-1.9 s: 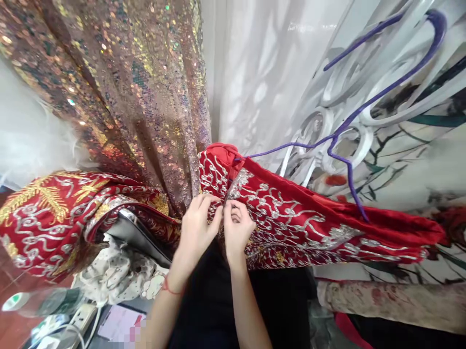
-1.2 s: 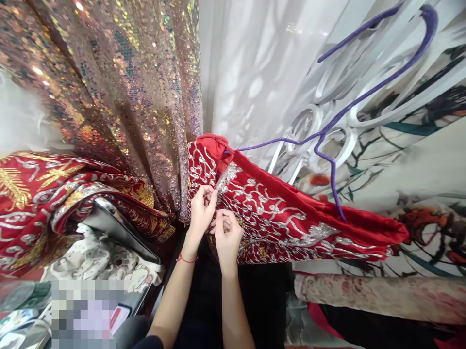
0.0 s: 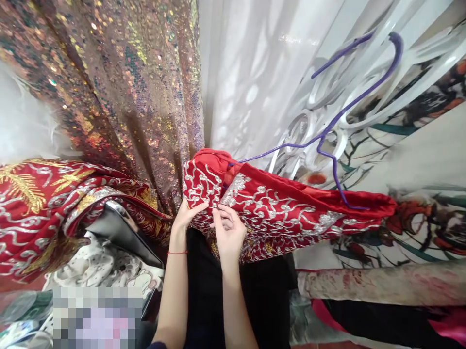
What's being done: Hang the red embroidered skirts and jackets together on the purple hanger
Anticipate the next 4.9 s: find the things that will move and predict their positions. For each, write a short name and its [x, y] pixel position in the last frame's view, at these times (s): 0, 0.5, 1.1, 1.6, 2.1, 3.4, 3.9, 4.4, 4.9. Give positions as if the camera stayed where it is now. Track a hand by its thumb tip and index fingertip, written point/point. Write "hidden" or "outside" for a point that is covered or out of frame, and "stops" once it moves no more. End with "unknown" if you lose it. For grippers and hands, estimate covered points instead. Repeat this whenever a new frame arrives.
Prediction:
red skirt with silver embroidery: [273, 211] [276, 211] [279, 214] [284, 218] [281, 218] [289, 230] [284, 226] [279, 222] [279, 222]
left hand: [207, 203]/[203, 195] [207, 215]/[202, 206] [208, 219]/[197, 214] [215, 215]/[216, 225] [219, 214]/[217, 224] [229, 175]/[219, 152] [194, 192]/[198, 187] [214, 226]/[216, 244] [226, 199]/[222, 196]
right hand: [214, 209]/[216, 207] [215, 211]/[218, 218] [217, 216]/[212, 224] [220, 206]/[212, 210] [229, 179]/[221, 187] [224, 199]/[218, 201] [223, 197]/[219, 200] [224, 201]/[222, 201] [221, 215]/[219, 204]

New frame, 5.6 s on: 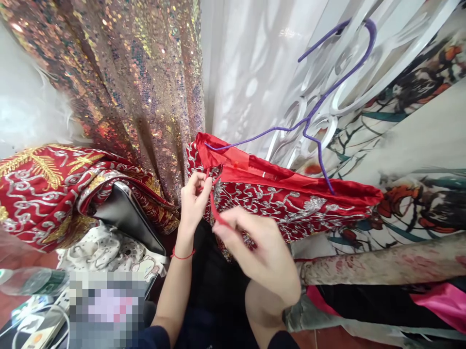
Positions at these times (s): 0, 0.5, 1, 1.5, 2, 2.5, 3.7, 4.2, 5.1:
red skirt with silver embroidery: [269, 202] [271, 206] [267, 207] [268, 207] [253, 211] [247, 204] [252, 216] [249, 215] [248, 209]
left hand: [212, 178]/[208, 185] [211, 185]/[210, 194] [211, 186]/[211, 192] [213, 180]/[212, 184] [226, 165]/[222, 167] [213, 151]/[213, 153] [227, 190]/[221, 186] [213, 156]/[210, 161] [197, 146]/[197, 148]
right hand: [215, 220]/[214, 230] [220, 187]/[215, 197] [212, 187]/[213, 186] [217, 196]/[215, 178] [232, 173]/[223, 170] [265, 158]/[256, 166] [226, 176]/[214, 177] [238, 165]/[230, 165] [257, 168]/[252, 169]

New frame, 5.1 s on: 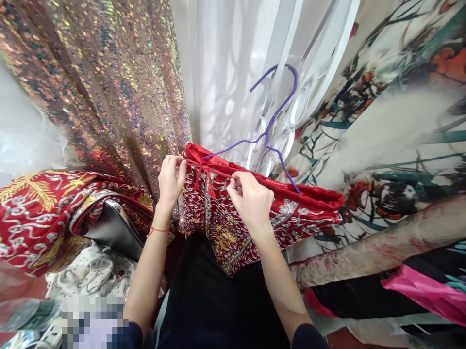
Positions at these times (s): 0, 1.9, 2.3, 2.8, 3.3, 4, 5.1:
red skirt with silver embroidery: [239, 218] [240, 228] [263, 222] stops
red jacket with gold embroidery: [58, 211] [58, 211] [68, 215] [82, 203] [44, 211] [87, 227] [192, 233]
left hand: [186, 162]/[186, 164] [184, 192]/[184, 172] [101, 237]/[113, 242] [93, 232]/[97, 213] [80, 231]/[75, 229] [77, 259]/[75, 264] [194, 194]/[190, 195]
right hand: [237, 179]/[234, 180] [273, 199]/[263, 187] [95, 249]/[84, 233] [50, 253]/[27, 239] [2, 280]/outside [34, 264]/[32, 243] [197, 197]/[194, 197]

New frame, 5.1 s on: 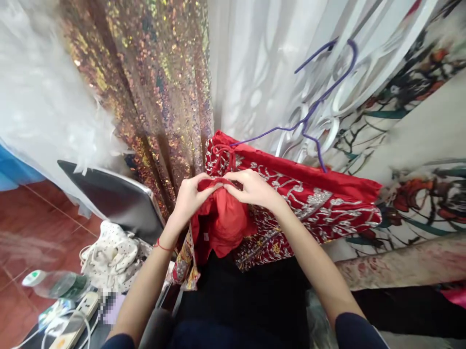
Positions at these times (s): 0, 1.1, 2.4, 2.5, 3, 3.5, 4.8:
red jacket with gold embroidery: [215, 223] [196, 153] [200, 191] [205, 192] [209, 197] [235, 195] [238, 174]
right hand: [223, 186]/[219, 187] [221, 157]/[220, 132] [244, 144]/[239, 139] [244, 148]/[241, 145] [342, 162]/[329, 171] [286, 171]/[274, 168] [326, 165]/[336, 179]

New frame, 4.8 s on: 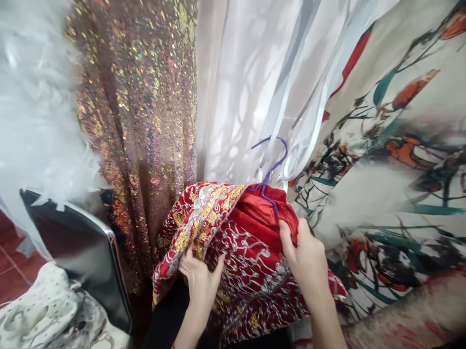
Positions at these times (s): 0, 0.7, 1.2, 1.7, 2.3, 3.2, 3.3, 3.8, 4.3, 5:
red skirt with silver embroidery: [255, 271] [255, 271] [255, 271] [255, 271] [255, 271] [255, 271] [255, 271] [241, 237] [248, 246] [244, 252]
red jacket with gold embroidery: [208, 223] [197, 199] [215, 190] [224, 194] [226, 202] [214, 198] [211, 199] [215, 216] [214, 219] [223, 235]
left hand: [219, 255]/[192, 243] [184, 198]/[172, 188] [190, 174]/[194, 167] [160, 180]/[170, 168] [171, 192]/[180, 177] [215, 203]/[204, 186] [231, 211]/[222, 195] [295, 235]/[287, 258] [302, 241]/[288, 257] [296, 267]/[295, 263]
right hand: [282, 224]/[293, 238] [279, 221]/[285, 235] [312, 225]/[326, 241] [321, 235]/[327, 251] [346, 253]/[356, 273] [300, 243]/[299, 259] [300, 244]/[299, 259] [303, 243]/[301, 255] [331, 252]/[328, 262] [301, 293]/[294, 300]

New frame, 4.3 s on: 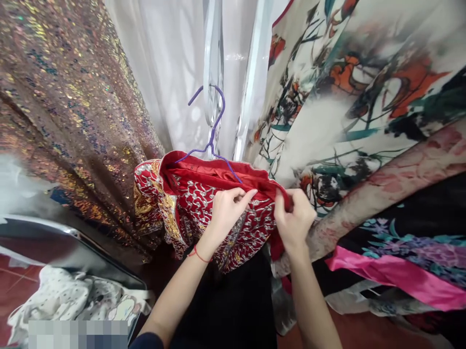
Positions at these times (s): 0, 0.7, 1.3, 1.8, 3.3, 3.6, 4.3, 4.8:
red jacket with gold embroidery: [175, 194] [188, 205] [213, 224] [217, 218] [207, 208] [207, 215] stops
left hand: [256, 192]/[247, 207] [248, 214]/[252, 210] [249, 269]/[246, 245] [212, 207]/[215, 200] [178, 230]/[174, 233] [188, 246]/[183, 252] [223, 260]/[224, 264] [206, 223]/[203, 227]
right hand: [277, 194]/[276, 202] [258, 231]/[253, 237] [263, 199]/[250, 206] [271, 210]/[282, 212] [196, 207]/[201, 200] [187, 204]/[197, 196] [220, 195]/[221, 196] [236, 204]/[227, 192]

